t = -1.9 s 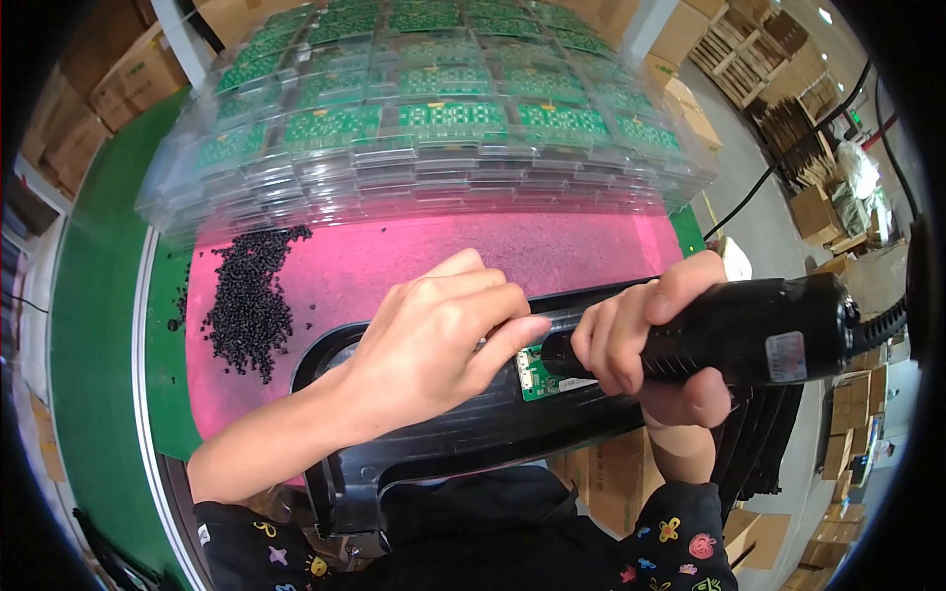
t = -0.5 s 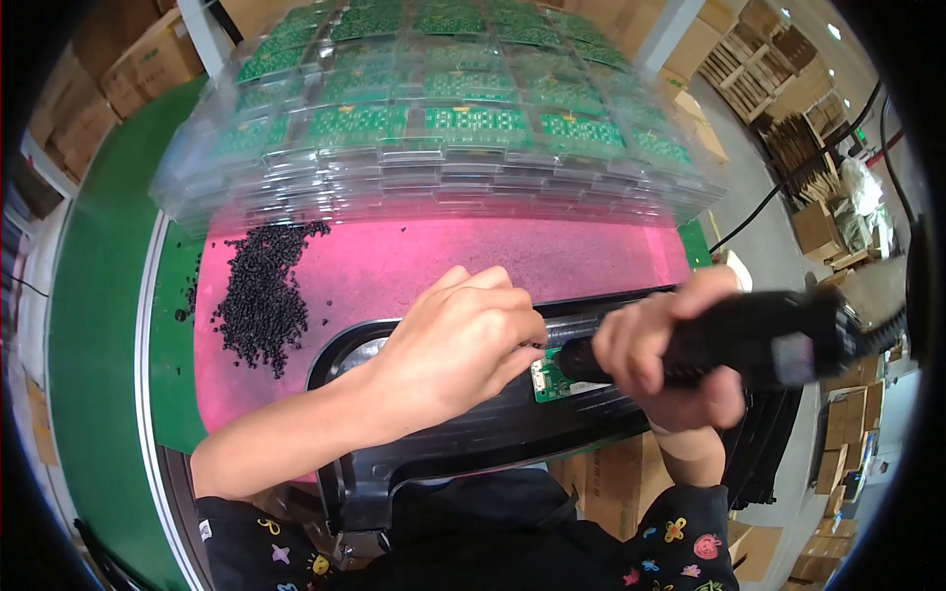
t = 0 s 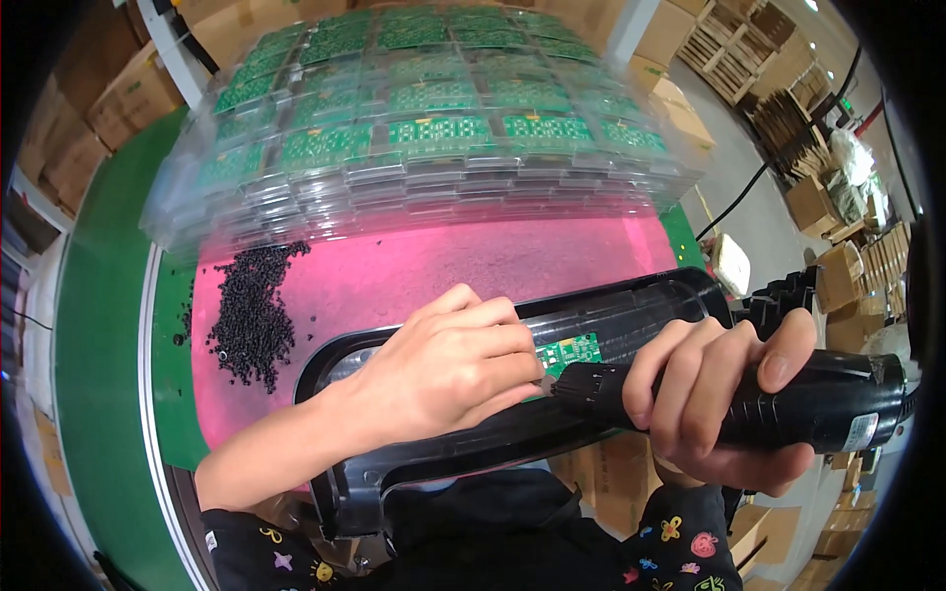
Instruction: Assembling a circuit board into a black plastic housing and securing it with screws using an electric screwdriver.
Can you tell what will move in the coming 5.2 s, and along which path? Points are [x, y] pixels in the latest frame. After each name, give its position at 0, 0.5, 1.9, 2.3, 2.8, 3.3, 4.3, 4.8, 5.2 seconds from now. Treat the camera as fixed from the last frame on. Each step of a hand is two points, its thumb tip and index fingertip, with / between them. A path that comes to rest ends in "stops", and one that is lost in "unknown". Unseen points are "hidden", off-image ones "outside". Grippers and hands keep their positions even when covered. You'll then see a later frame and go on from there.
black electric screwdriver: [739, 397] [727, 411] [720, 401] [755, 382] [734, 345] [723, 270] [645, 230] stops
black plastic housing: [517, 406] [517, 406] [517, 406] [517, 406] [517, 406] [515, 389] hidden hidden [41, 407]
black plastic housing: hidden hidden hidden hidden hidden hidden [853, 446] [779, 372] [795, 355]
green circuit board: [565, 358] [565, 358] [565, 358] [565, 358] [565, 358] [565, 358] hidden [28, 356] [49, 419]
left hand: [526, 395]/[529, 374] [505, 376]/[508, 361] [527, 393]/[528, 375] [527, 399]/[544, 363] [506, 381]/[521, 359] [503, 353]/[516, 336] [88, 435]/[77, 420] [70, 405]/[64, 400] [74, 422]/[71, 423]
right hand: [805, 474]/[786, 351] [780, 494]/[765, 372] [797, 482]/[785, 359] [787, 433]/[766, 332] [744, 374]/[710, 313] [744, 236]/[718, 238] [742, 571]/[764, 563] [755, 392]/[770, 376] [778, 395]/[791, 371]

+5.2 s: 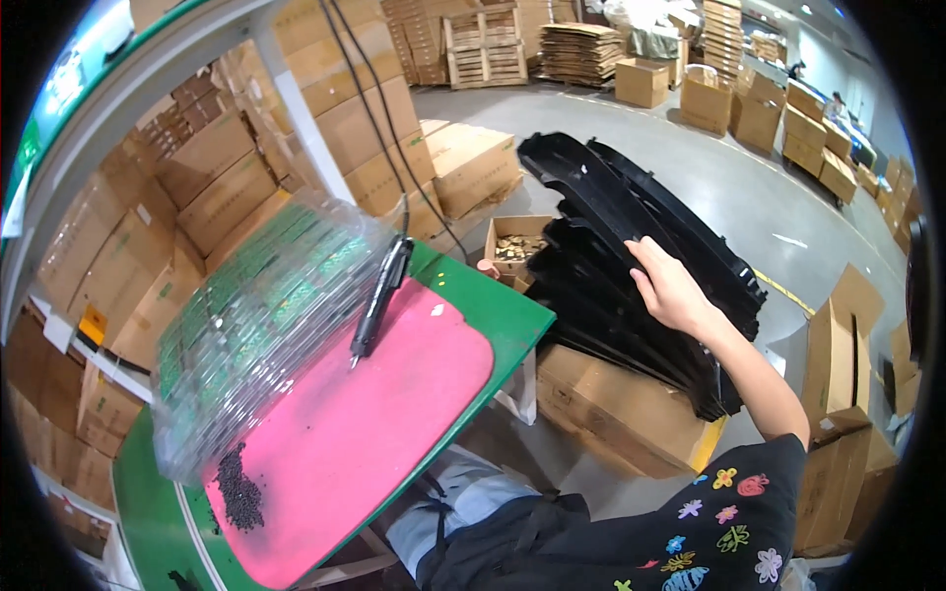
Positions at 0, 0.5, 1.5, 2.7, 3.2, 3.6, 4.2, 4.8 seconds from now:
black electric screwdriver: [381, 298] [381, 298] [381, 298] [381, 298] [381, 298] [417, 288] [363, 292] [336, 334]
black plastic housing: [139, 567] outside stops
black plastic housing: [621, 229] [386, 442] [326, 460] [370, 461] stops
green circuit board: [147, 579] outside stops
green circuit board: hidden hidden [198, 278] [364, 436] [356, 433] stops
left hand: outside [293, 474]/[271, 442] [296, 461]/[283, 456] [360, 478]/[342, 442] [343, 465]/[329, 436] [246, 472]/[234, 460] [234, 460]/[231, 455] [296, 426]/[288, 416]
right hand: [639, 272]/[629, 244] [455, 468]/[407, 478] [206, 286]/[191, 248] [407, 429]/[374, 398] [410, 427]/[371, 385] [428, 266]/[411, 236] [344, 287]/[347, 238] [307, 291]/[305, 297]

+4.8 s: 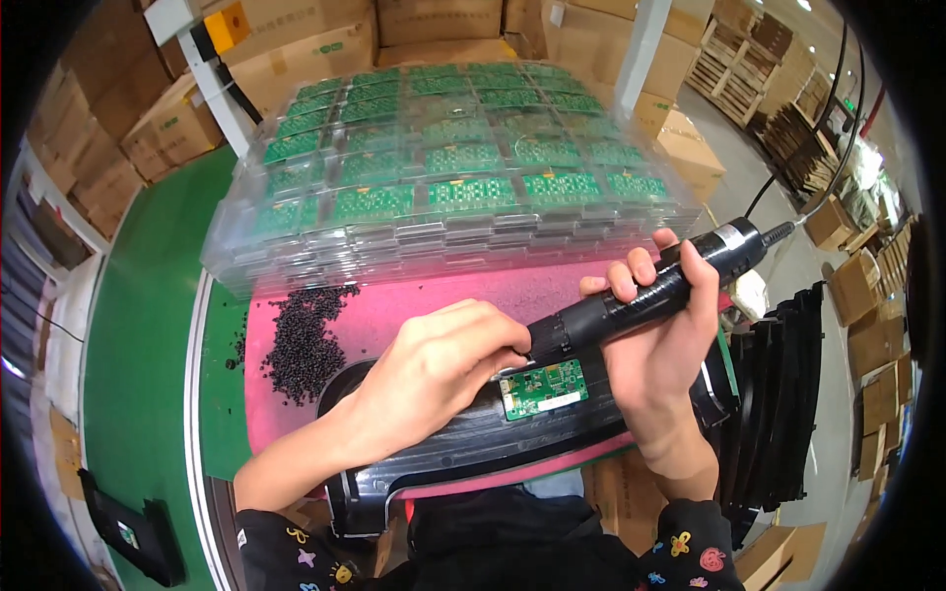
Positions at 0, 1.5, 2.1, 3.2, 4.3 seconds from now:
black electric screwdriver: [647, 293] [597, 412] [662, 403] [669, 327] [661, 348]
left hand: [516, 360]/[521, 344] [517, 368]/[513, 357] [525, 410]/[529, 391] [484, 403]/[514, 391] [515, 403]/[528, 379]
right hand: [696, 243]/[663, 232] [700, 483]/[665, 403] [761, 473]/[749, 397] [705, 349]/[671, 308] [757, 375]/[711, 326]

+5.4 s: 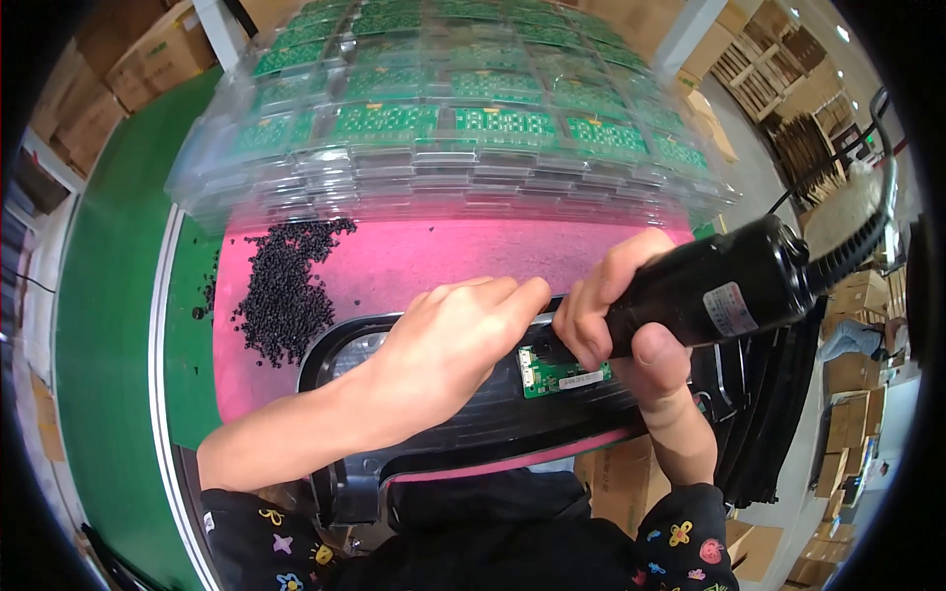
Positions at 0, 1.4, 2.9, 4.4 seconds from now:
black electric screwdriver: [687, 295] [740, 414] [683, 436] [742, 388]
left hand: [510, 328]/[528, 304] [566, 407]/[572, 370] [539, 355]/[556, 317] [520, 383]/[514, 345]
right hand: [620, 343]/[614, 274] [815, 482]/[799, 393] [681, 529]/[636, 437] [760, 428]/[735, 360]

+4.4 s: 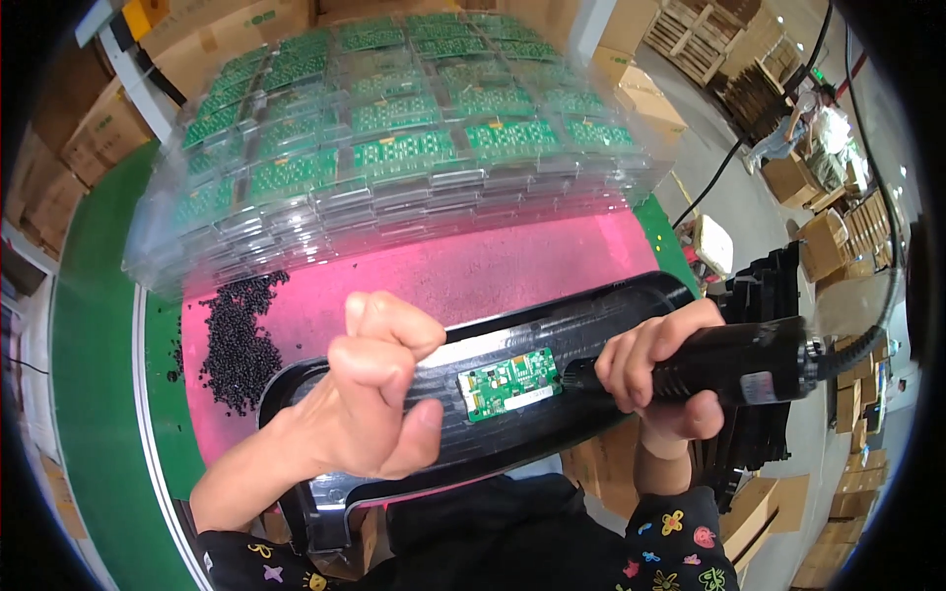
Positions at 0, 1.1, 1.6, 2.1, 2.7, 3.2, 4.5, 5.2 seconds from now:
black electric screwdriver: [698, 366] [599, 216] stops
black plastic housing: [480, 402] [466, 388] [465, 367] [83, 427] [92, 486] [111, 526] stops
black plastic housing: hidden hidden hidden [807, 374] [802, 329] [562, 383] [501, 387] [501, 387]
green circuit board: [510, 384] [510, 384] [411, 470] [149, 513] [88, 505] [108, 533] stops
green circuit board: hidden hidden hidden hidden hidden hidden [521, 237] [531, 388]
left hand: [438, 402]/[405, 369] [368, 343]/[359, 308] [190, 493]/[176, 495] [94, 503]/[92, 483] [82, 434]/[65, 442] [443, 352]/[430, 297] [459, 356]/[427, 232] [484, 429]/[471, 374]
right hand: [707, 416]/[672, 342] [674, 397]/[685, 340] outside [796, 343]/[812, 326] [809, 350]/[812, 347] [656, 425]/[653, 417] [547, 288]/[542, 119] [579, 403]/[569, 346]

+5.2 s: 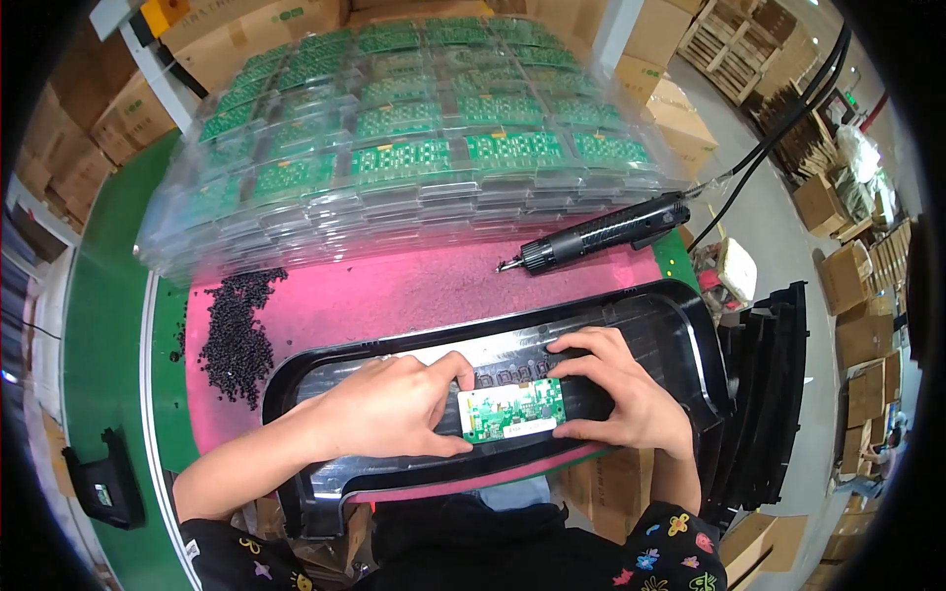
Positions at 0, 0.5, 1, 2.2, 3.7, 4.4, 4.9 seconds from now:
black electric screwdriver: [603, 233] [603, 233] [603, 233] [643, 311] [692, 338] [672, 315] [654, 411]
green circuit board: [511, 409] [514, 387] [511, 387] [504, 381] stops
left hand: [459, 444]/[453, 387] [467, 425]/[458, 369] [460, 429]/[459, 365] [464, 389]/[459, 370] [459, 407]/[451, 390] [443, 434]/[452, 410] [473, 424]/[468, 401]
right hand: [563, 429]/[556, 370] [562, 407]/[556, 349] [598, 380]/[609, 304] [749, 300]/[665, 204] [720, 398]/[656, 303] [667, 351]/[607, 282] [807, 460]/[730, 358]

